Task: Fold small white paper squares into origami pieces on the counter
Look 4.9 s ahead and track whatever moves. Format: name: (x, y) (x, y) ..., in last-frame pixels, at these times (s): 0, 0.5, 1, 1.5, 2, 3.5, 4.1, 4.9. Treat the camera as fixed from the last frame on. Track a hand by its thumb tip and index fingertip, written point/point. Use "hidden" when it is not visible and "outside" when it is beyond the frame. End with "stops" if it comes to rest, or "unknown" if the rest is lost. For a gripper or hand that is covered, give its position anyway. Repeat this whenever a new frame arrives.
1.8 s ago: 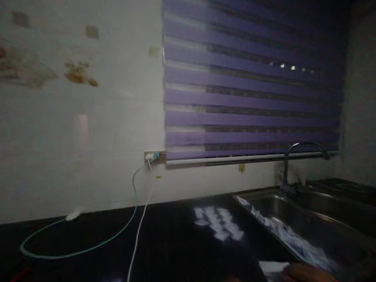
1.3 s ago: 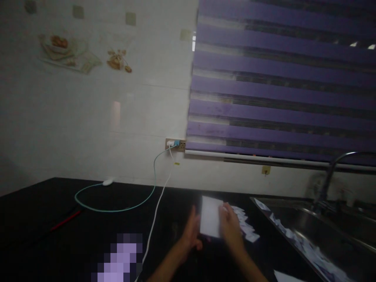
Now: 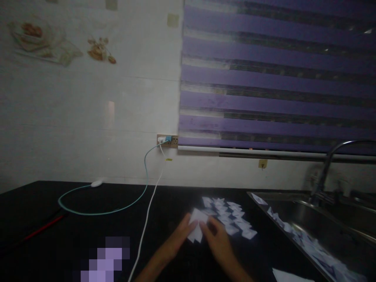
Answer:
small white paper square: (197, 224) (196, 225) (196, 226) (196, 227) (196, 233) (197, 230) (197, 229) (199, 234)
left hand: (199, 220)/(200, 219) (198, 218)/(198, 218) (198, 219)/(200, 218) (199, 221)/(200, 218) (199, 221)/(201, 235) (199, 225)/(196, 241) (189, 210)/(196, 237) (198, 222)/(198, 250)
right hand: (199, 220)/(199, 228) (199, 220)/(199, 231) (199, 221)/(199, 231) (201, 221)/(199, 230) (201, 222)/(200, 232) (200, 222)/(204, 232) (199, 227)/(199, 224) (193, 237)/(196, 229)

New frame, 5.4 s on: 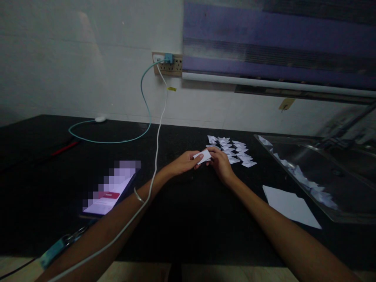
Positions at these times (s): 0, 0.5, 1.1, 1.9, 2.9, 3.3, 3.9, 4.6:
left hand: (207, 155)/(200, 165) (206, 153)/(199, 164) (203, 152)/(197, 162) (203, 150)/(198, 164) (204, 153)/(202, 163) (204, 153)/(201, 164) (204, 152)/(199, 168) (200, 148)/(198, 160)
right hand: (209, 153)/(204, 153) (206, 150)/(205, 156) (203, 152)/(204, 155) (203, 152)/(204, 154) (203, 152)/(202, 156) (202, 154)/(200, 157) (203, 153)/(203, 160) (198, 162)/(198, 151)

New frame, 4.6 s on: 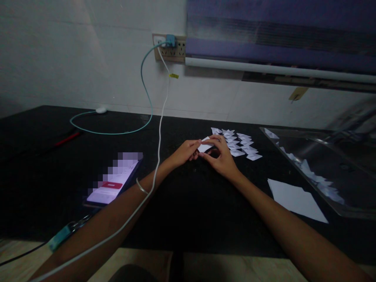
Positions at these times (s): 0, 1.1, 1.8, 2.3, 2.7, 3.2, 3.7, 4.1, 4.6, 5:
left hand: (204, 139)/(201, 152) (207, 147)/(201, 157) (208, 149)/(206, 158) (211, 151)/(206, 160) (209, 147)/(204, 157) (208, 145)/(204, 154) (199, 134)/(198, 151) (206, 143)/(199, 148) (208, 147)/(201, 153) (204, 146)/(200, 152)
right hand: (201, 154)/(201, 143) (210, 145)/(208, 148) (208, 144)/(209, 149) (207, 145)/(211, 145) (207, 145)/(213, 140) (205, 146)/(208, 148) (209, 146)/(205, 145) (211, 144)/(209, 138) (208, 145)/(209, 146) (207, 148)/(204, 147)

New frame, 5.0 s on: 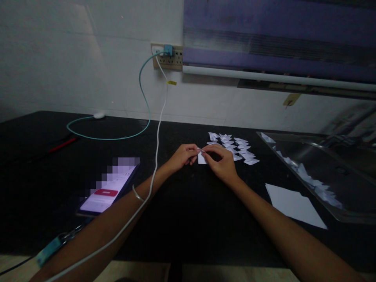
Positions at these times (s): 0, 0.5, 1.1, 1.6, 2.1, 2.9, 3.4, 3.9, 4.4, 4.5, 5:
left hand: (202, 151)/(198, 157) (200, 150)/(198, 155) (199, 153)/(197, 158) (201, 149)/(196, 158) (201, 151)/(197, 157) (203, 152)/(198, 161) (201, 149)/(195, 162) (197, 142)/(196, 161) (204, 150)/(198, 158) stops
right hand: (204, 153)/(201, 152) (206, 155)/(199, 151) (203, 160)/(194, 159) (201, 160)/(196, 159) (203, 152)/(202, 160) (200, 155)/(201, 161) (200, 156)/(199, 154) (199, 157)/(202, 155) (199, 158)/(201, 157) stops

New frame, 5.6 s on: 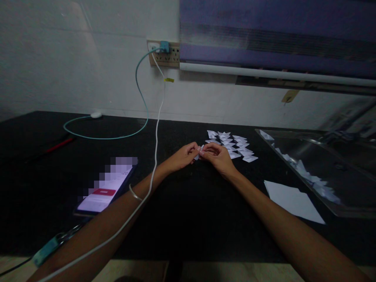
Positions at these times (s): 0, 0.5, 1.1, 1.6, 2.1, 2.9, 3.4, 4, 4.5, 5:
small white paper square: (199, 154) (197, 154) (200, 154) (203, 158) (198, 151) (200, 156) (202, 156) (200, 146) (200, 146) (196, 151)
left hand: (202, 149)/(198, 155) (204, 152)/(203, 160) (201, 149)/(199, 159) (204, 156)/(199, 162) (202, 153)/(200, 156) (203, 151)/(201, 159) (203, 158)/(198, 163) (202, 145)/(196, 157) (204, 150)/(199, 160) (197, 149)/(197, 149)
right hand: (199, 153)/(203, 151) (201, 153)/(200, 150) (205, 145)/(206, 150) (203, 148)/(202, 151) (198, 153)/(200, 146) (203, 147)/(201, 154) (200, 150)/(204, 152) (202, 149)/(204, 148) (201, 150)/(198, 141) (200, 151)/(196, 148)

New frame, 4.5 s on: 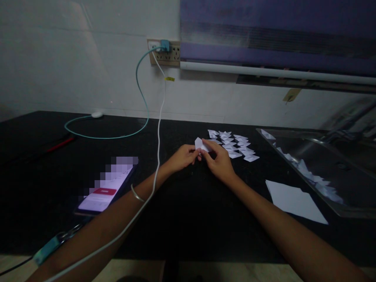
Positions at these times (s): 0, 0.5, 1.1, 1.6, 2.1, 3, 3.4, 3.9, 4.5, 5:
small white paper square: (200, 146) (197, 150) (196, 151) (196, 152) (200, 154) (200, 145) (203, 144) (201, 144) stops
left hand: (205, 149)/(200, 159) (198, 148)/(197, 149) (200, 143)/(200, 157) (200, 141)/(201, 157) (200, 145)/(207, 153) (203, 146)/(203, 140) (201, 145)/(199, 145) (202, 148)/(198, 140) (202, 149)/(203, 146) (201, 146)/(201, 146)
right hand: (202, 150)/(199, 140) (201, 150)/(196, 147) (196, 156)/(197, 156) (199, 156)/(197, 154) (199, 153)/(200, 153) (204, 149)/(201, 147) (205, 147)/(203, 141) (206, 147)/(204, 145) stops

